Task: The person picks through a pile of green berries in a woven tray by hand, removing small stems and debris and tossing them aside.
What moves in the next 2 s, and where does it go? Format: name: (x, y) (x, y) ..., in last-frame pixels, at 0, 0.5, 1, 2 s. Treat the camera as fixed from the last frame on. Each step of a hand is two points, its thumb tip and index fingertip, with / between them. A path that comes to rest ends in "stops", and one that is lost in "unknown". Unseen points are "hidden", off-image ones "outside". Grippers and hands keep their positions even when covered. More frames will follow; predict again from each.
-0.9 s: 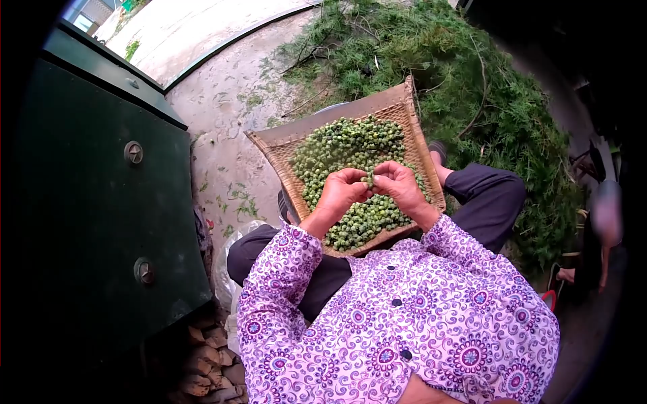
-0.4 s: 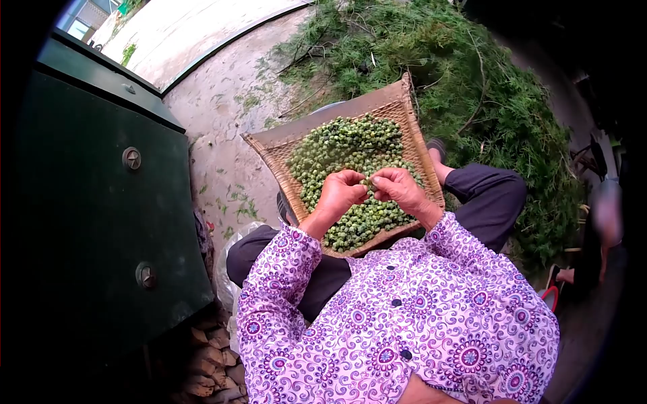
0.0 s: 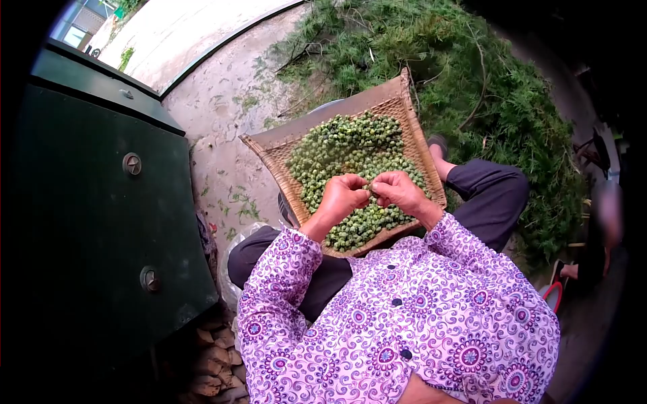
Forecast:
left hand: (370, 192)/(368, 188) (372, 196)/(371, 191) (350, 223)/(353, 217) (313, 158)/(304, 146)
right hand: (372, 187)/(372, 191) (406, 156)/(405, 161) (394, 164)/(400, 152) (367, 218)/(357, 213)

